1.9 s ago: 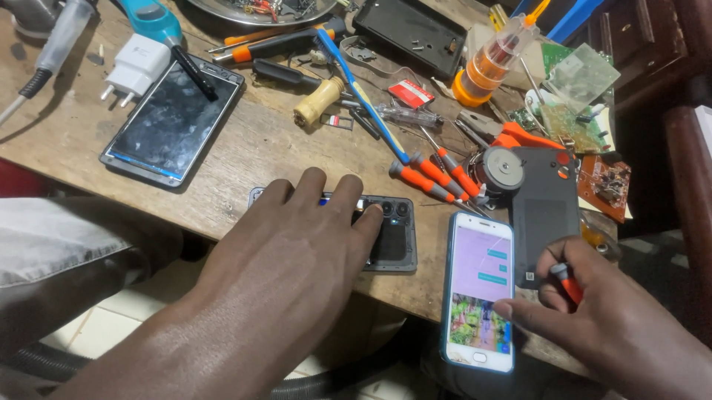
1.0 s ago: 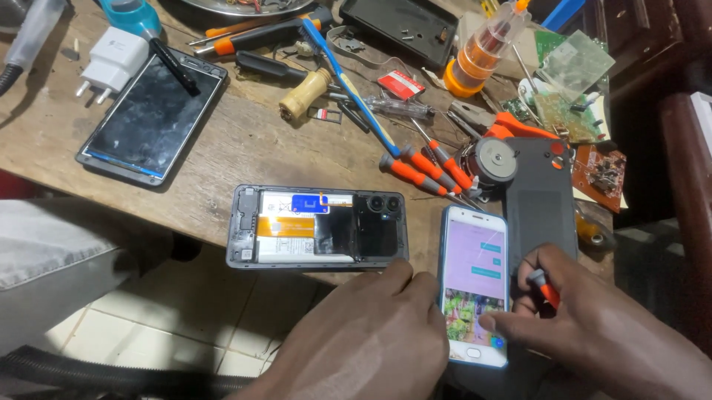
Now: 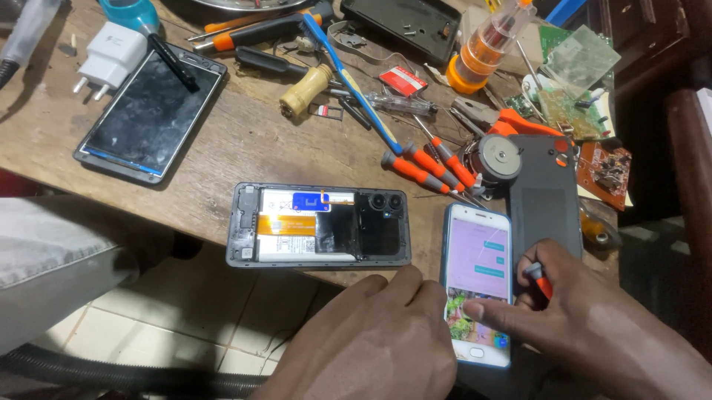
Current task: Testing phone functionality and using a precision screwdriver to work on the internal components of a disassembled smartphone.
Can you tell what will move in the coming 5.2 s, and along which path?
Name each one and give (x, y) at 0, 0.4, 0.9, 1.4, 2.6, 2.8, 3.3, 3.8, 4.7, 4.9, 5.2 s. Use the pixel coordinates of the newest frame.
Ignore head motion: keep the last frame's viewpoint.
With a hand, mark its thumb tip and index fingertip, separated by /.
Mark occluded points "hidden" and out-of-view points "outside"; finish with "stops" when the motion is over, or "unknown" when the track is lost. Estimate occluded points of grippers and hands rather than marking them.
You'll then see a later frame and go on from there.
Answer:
orange and grey precision screwdriver: (542, 282) (545, 285) (552, 288) (558, 289) (548, 289) (543, 289) (533, 282) (551, 282) (549, 280) (546, 278) (545, 275)
right hand: (473, 305)/(520, 295) (474, 311)/(525, 298) (494, 320)/(526, 304) (501, 318)/(527, 301) (485, 321)/(524, 304) (480, 325)/(517, 299) (483, 308)/(525, 301) (488, 294)/(535, 302) (484, 288)/(528, 297) (474, 288)/(529, 297) (473, 287)/(532, 294)

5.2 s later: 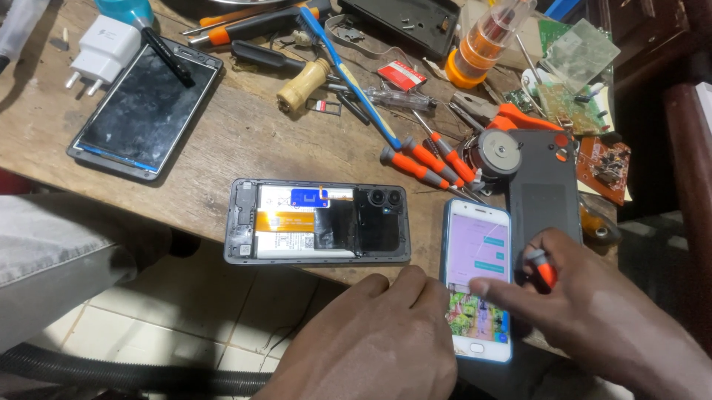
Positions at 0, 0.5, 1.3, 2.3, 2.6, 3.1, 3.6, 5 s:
orange and grey precision screwdriver: (545, 271) (550, 271) (615, 229) (572, 235) (564, 220) (611, 165) (545, 125) (491, 181)
left hand: (432, 342)/(416, 339) (433, 345)/(417, 331) (382, 295)/(397, 279) (324, 250)/(343, 215) (292, 233)/(313, 210) (334, 234)/(336, 199) (348, 217)/(344, 175) (419, 131)/(409, 140)
right hand: (473, 283)/(532, 290) (484, 275)/(527, 288) (572, 199)/(553, 236) (577, 177)/(561, 204) (610, 184)/(553, 211) (587, 148)/(570, 170) (515, 144)/(503, 130) (434, 179)/(435, 176)

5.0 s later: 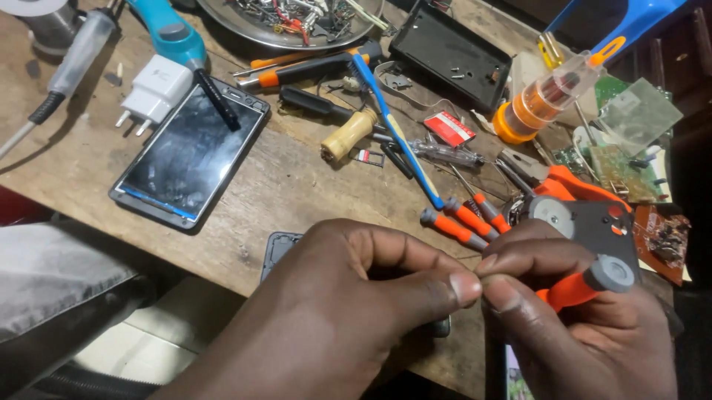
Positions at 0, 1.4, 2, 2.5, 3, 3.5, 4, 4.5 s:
orange and grey precision screwdriver: (570, 291) hidden hidden (704, 343) (629, 323) (455, 266) (433, 267) (428, 268)
left hand: (508, 251)/(488, 247) (461, 261)/(463, 289) (469, 260)/(476, 284) (516, 257)/(525, 296) (501, 299)/(489, 342) (352, 299)/(357, 265) (360, 288)/(357, 269) (364, 293)/(359, 273)

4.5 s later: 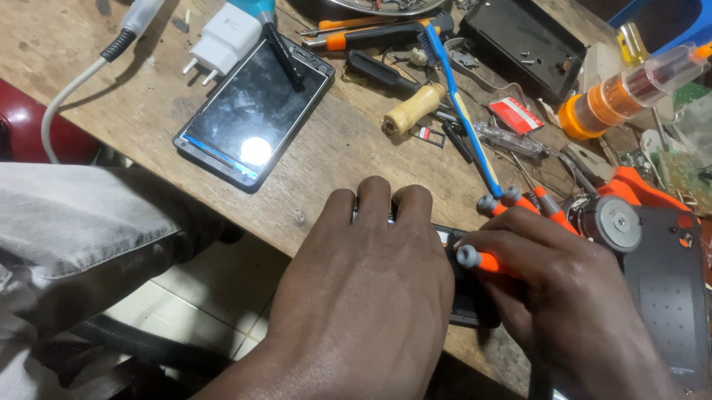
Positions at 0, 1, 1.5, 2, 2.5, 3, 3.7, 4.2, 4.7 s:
orange and grey precision screwdriver: (488, 261) (536, 251) (674, 243) (616, 250) (607, 251) (607, 252) (590, 257) stops
left hand: (420, 279)/(410, 258) (410, 291)/(402, 275) (470, 301)/(460, 293) (488, 280)/(475, 285) (479, 284)/(473, 281) (482, 286)/(474, 282) (478, 312)/(470, 278) (471, 309)/(468, 281) (465, 319)/(462, 291)
right hand: (477, 264)/(457, 247) (497, 262)/(492, 262) (652, 228)/(607, 234) (581, 254)/(630, 238) (572, 252)/(619, 240) (566, 257)/(617, 244) (529, 261)/(553, 254) (529, 262)/(571, 239) (525, 263)/(565, 239)

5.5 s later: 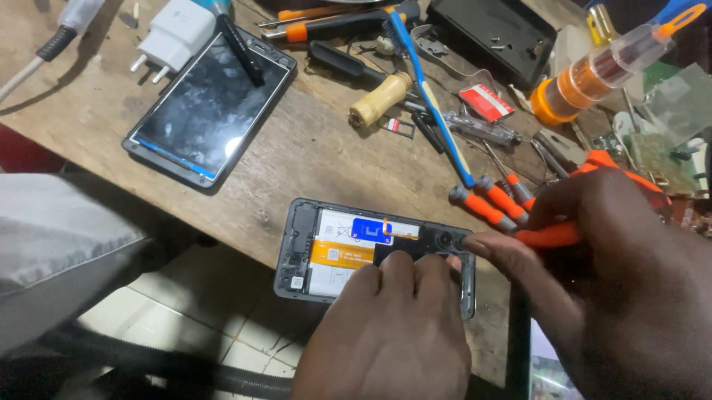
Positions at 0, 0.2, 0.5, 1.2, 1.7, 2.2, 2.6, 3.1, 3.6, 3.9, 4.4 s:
orange and grey precision screwdriver: (543, 236) (539, 248) (540, 248) (538, 247) (575, 231) (536, 225) (526, 226) (527, 226) (524, 225) (526, 220) (519, 229)
left hand: (446, 302)/(439, 271) (450, 284)/(438, 272) (453, 290)/(445, 272) (452, 297)/(444, 278) (412, 317)/(412, 311) (394, 297)/(399, 281) (397, 290)/(402, 273) (401, 289)/(405, 281) (398, 296)/(404, 275) (400, 289)/(405, 279) (399, 286)/(404, 277)
right hand: (482, 244)/(534, 216) (497, 259)/(531, 228) (503, 259)/(541, 219) (507, 261)/(536, 238) (527, 238)/(588, 213) (483, 226)/(547, 197) (478, 228)/(537, 204) (475, 227)/(536, 201) (476, 231)/(537, 198) (481, 224)/(547, 193) (472, 237)/(533, 201)

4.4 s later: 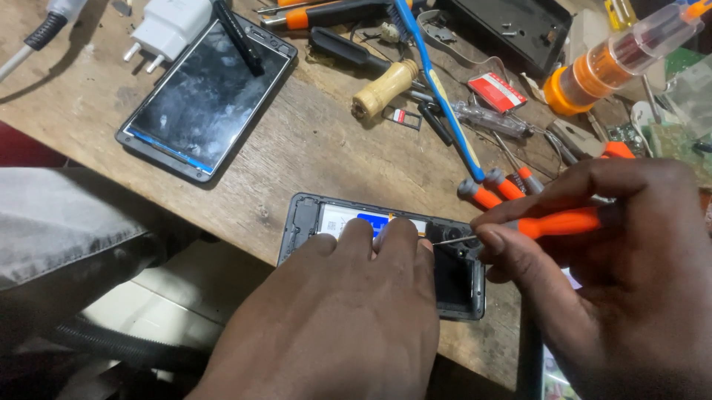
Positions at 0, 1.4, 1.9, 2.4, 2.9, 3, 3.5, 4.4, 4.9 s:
orange and grey precision screwdriver: (538, 227) (536, 238) (523, 242) (512, 242) (508, 241) (516, 240) (513, 241) (485, 248) (505, 242)
left hand: (408, 286)/(412, 275) (406, 292)/(405, 280) (409, 292)/(404, 274) (398, 307)/(412, 261) (400, 310)/(415, 256) (402, 307)/(417, 259) (411, 293)/(411, 268) (397, 320)/(406, 289) (395, 317)/(408, 282)
right hand: (486, 235)/(554, 196) (470, 247)/(531, 215) (461, 243)/(516, 213) (481, 252)/(509, 218) (466, 240)/(515, 227) (484, 251)/(509, 212) (483, 255)/(509, 230) (470, 259)/(482, 240) (478, 253)/(501, 220)

